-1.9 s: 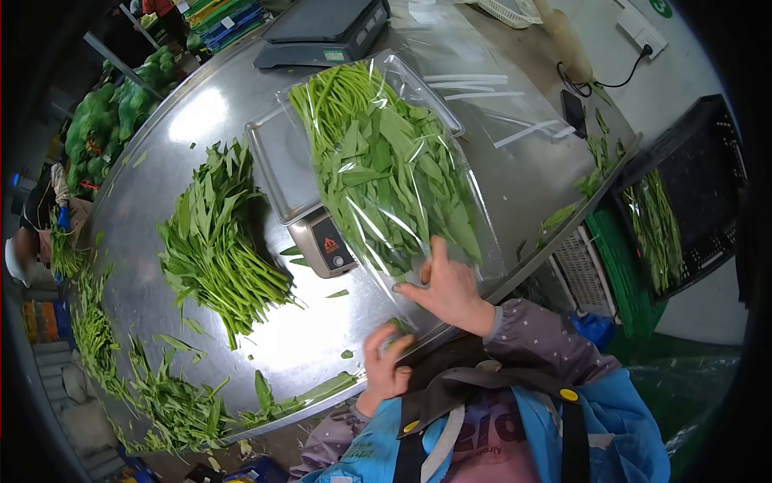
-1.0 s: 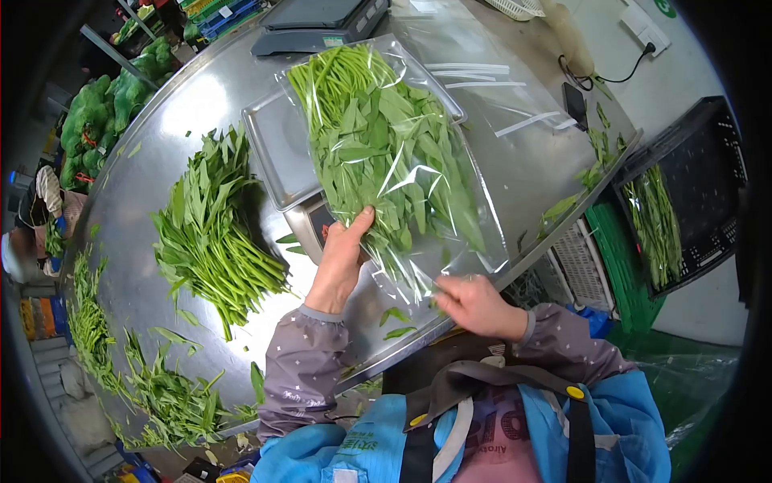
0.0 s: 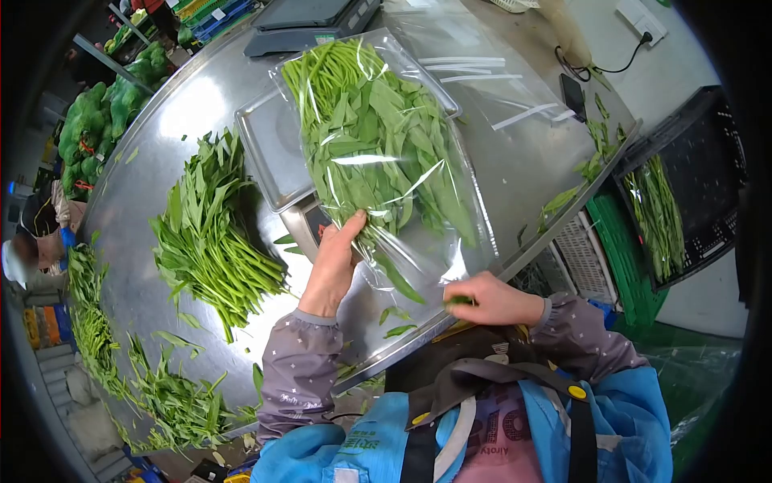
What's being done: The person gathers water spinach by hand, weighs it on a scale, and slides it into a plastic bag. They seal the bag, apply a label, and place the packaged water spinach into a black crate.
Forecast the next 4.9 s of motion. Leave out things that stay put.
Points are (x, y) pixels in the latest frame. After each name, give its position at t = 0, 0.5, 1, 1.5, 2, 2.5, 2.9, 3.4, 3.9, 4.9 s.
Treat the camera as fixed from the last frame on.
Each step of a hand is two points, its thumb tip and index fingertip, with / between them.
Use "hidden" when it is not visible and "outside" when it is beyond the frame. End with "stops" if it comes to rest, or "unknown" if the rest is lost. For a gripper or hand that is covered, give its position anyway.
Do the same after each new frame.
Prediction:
clear bag of water spinach: (376, 150) (376, 145) (379, 147) (379, 154) (390, 161) (393, 156) (382, 141) (372, 136) (362, 127) (365, 124)
left hand: (361, 211)/(374, 209) (363, 216)/(378, 213) (380, 217)/(385, 212) (375, 228)/(389, 223) (372, 270)/(381, 263) (344, 261)/(359, 236) (324, 226)/(351, 234) (307, 204)/(314, 201) (291, 167)/(295, 170) (368, 142)/(362, 115)
right hand: (449, 321)/(447, 314) (430, 248)/(429, 234) (421, 254)/(419, 257) (404, 295)/(404, 279) (512, 328)/(500, 325) (519, 220)/(516, 202) (475, 195)/(480, 194) (452, 140)/(460, 149) (463, 116)/(464, 130) (457, 123)/(453, 119)

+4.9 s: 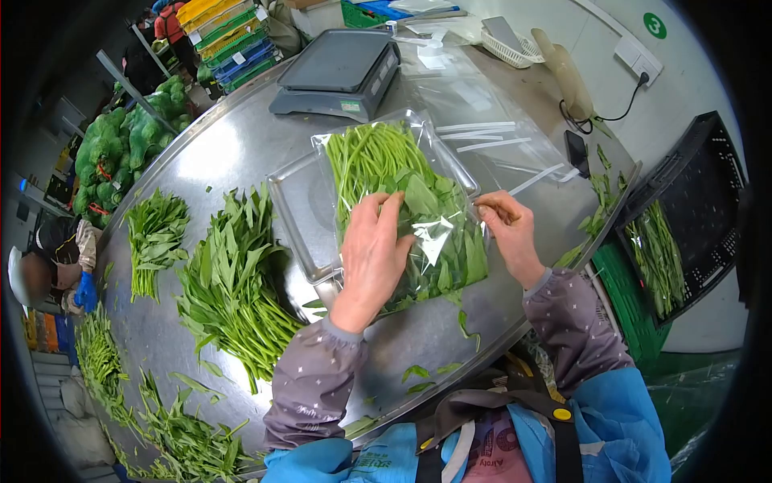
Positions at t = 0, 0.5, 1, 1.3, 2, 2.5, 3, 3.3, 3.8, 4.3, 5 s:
clear bag of water spinach: (401, 211) (402, 209) (399, 207) (398, 207) (397, 205) (396, 204) (400, 205) (400, 211) (399, 224) (408, 223) (328, 217)
left hand: (405, 231)/(401, 207) (403, 234)/(399, 232) (401, 239)/(399, 239) (401, 238)/(399, 238) (402, 236)/(398, 237) (402, 231)/(396, 233) (412, 223)/(396, 217) (415, 219)/(397, 206) (296, 274)/(279, 255) (344, 255)/(364, 238) (213, 261)/(214, 251)
right hand: (480, 209)/(476, 205) (499, 232)/(491, 228) (441, 219)/(438, 209) (430, 243)/(431, 230) (430, 216)/(432, 210) (424, 221)/(424, 212) (534, 178)/(528, 188) (462, 231)/(459, 227) (524, 250)/(522, 251) (479, 251)/(471, 246) (461, 313)/(450, 309)

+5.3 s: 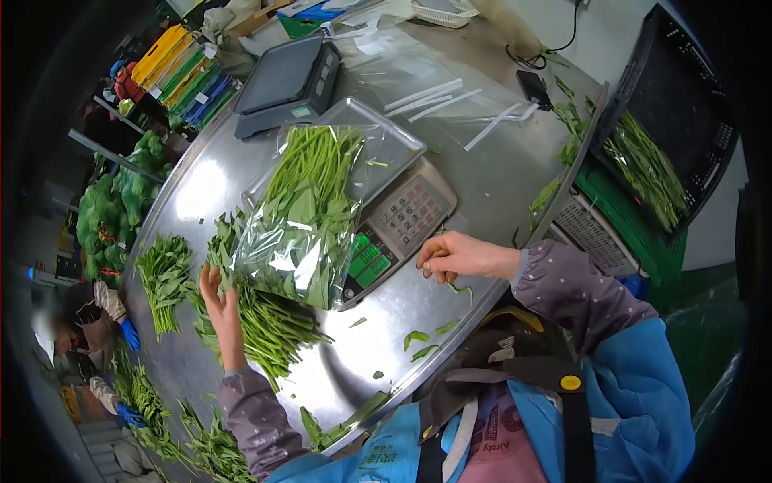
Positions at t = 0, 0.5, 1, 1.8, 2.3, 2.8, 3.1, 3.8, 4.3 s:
clear bag of water spinach: (302, 213) (306, 204) (546, 145) (655, 140) (642, 155) (649, 158) stops
tan translucent plastic sheet: (507, 27) (507, 27) (507, 27) (507, 27) (507, 27) (507, 27) (507, 27) (460, 46) (476, 114)
left hand: (231, 284)/(206, 265) (289, 264)/(301, 251) (572, 14)/(569, 5) (554, 122)/(553, 99) (523, 178)/(518, 156) (516, 195)/(508, 175) (503, 249)/(488, 238) (433, 322)/(420, 315) (315, 392)/(308, 387)
right hand: (428, 267)/(420, 268) (455, 252)/(449, 255) (572, 177)/(541, 101) (685, 121)/(682, 125) (658, 164)/(657, 131) (610, 92)/(603, 68) (510, 51)/(505, 34) (498, 86)/(496, 78) (421, 246)/(414, 236)

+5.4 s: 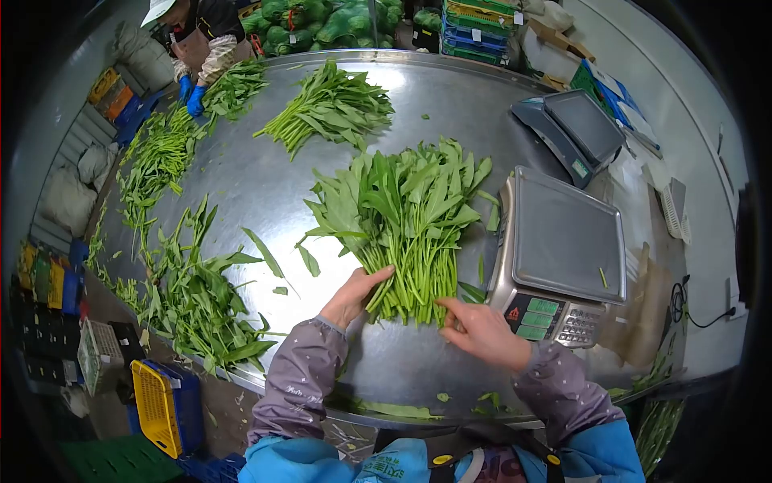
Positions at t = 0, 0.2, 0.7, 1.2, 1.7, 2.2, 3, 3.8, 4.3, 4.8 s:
large bunch of water spinach: (403, 227) (403, 225) (401, 224) (399, 225) (387, 229) (381, 233) (381, 233) (384, 233) (381, 230) (366, 230)
thick green stem piece: hidden hidden hidden hidden hidden hidden (418, 313) (279, 312) stops
left hand: (392, 268)/(392, 268) (396, 269)/(396, 266) (409, 277)/(397, 259) (395, 279)/(396, 271) (377, 278)/(384, 272) (364, 280)/(378, 277) (370, 280)/(381, 279) (378, 280)/(388, 277) (376, 272)/(392, 269) (368, 269)/(392, 265)
right hand: (445, 333)/(441, 302) (429, 316)/(429, 280) (419, 311)/(423, 279) (423, 309)/(431, 273) (425, 295)/(428, 270) (408, 291)/(413, 284) (429, 302)/(418, 303) (412, 307)/(413, 283) (406, 307)/(414, 273) (430, 295)/(421, 277)

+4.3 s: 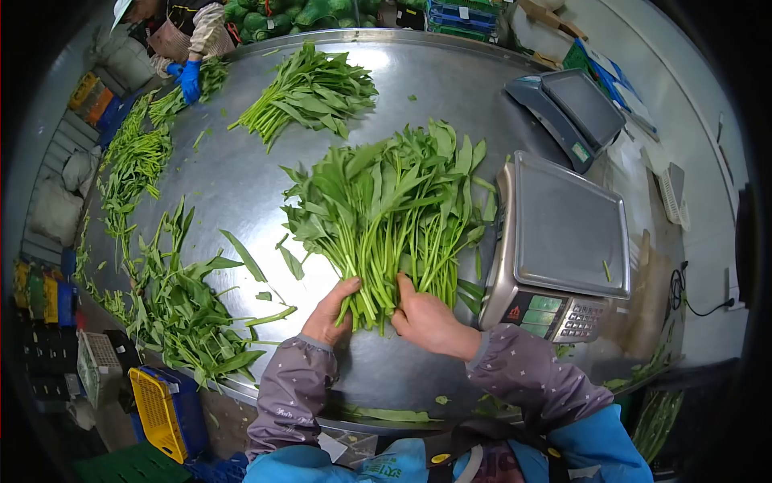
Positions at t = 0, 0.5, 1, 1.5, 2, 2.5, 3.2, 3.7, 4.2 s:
large bunch of water spinach: (367, 227) (352, 228) (268, 244) (365, 345) (359, 342) (358, 342) (366, 337) (369, 327) (365, 332)
left hand: (363, 277)/(381, 271) (354, 275)/(381, 268) (321, 371)/(351, 313) (383, 401)/(400, 383) (379, 402)/(391, 384) (396, 398)/(394, 382) (424, 386)/(404, 367) (423, 382)/(415, 372) (426, 385)/(404, 364)
right hand: (399, 313)/(405, 274) (424, 297)/(413, 278) (417, 311)/(410, 283) (425, 376)/(410, 370) (406, 396)/(409, 366) (404, 396)/(409, 366) (413, 406)/(417, 395) (390, 398)/(397, 391) (406, 374)/(409, 369)

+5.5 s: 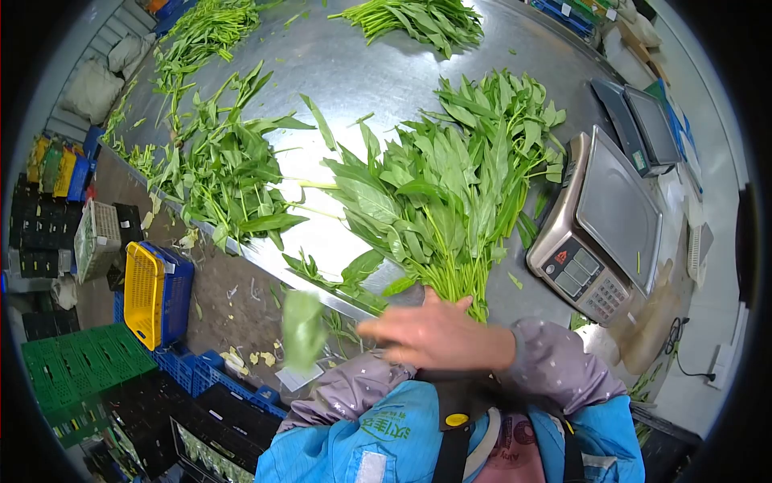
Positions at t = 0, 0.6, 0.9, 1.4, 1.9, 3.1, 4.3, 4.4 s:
large bunch of water spinach: (434, 217) (432, 215) (435, 214) (435, 217) (431, 220) (425, 227) (596, 180) (652, 169)
left hand: (468, 307)/(460, 289) (472, 297)/(444, 265) (468, 298)/(439, 268) (467, 308)/(443, 284) (463, 298)/(447, 277) (468, 299)/(450, 275) (585, 256)/(579, 232) (641, 242)/(634, 224)
right hand: (389, 343)/(387, 331) (422, 236)/(428, 230) (413, 266)/(423, 260) (401, 343)/(414, 334) (387, 351)/(376, 333) (461, 248)/(467, 248) (602, 268)/(611, 238) (651, 251)/(655, 230)

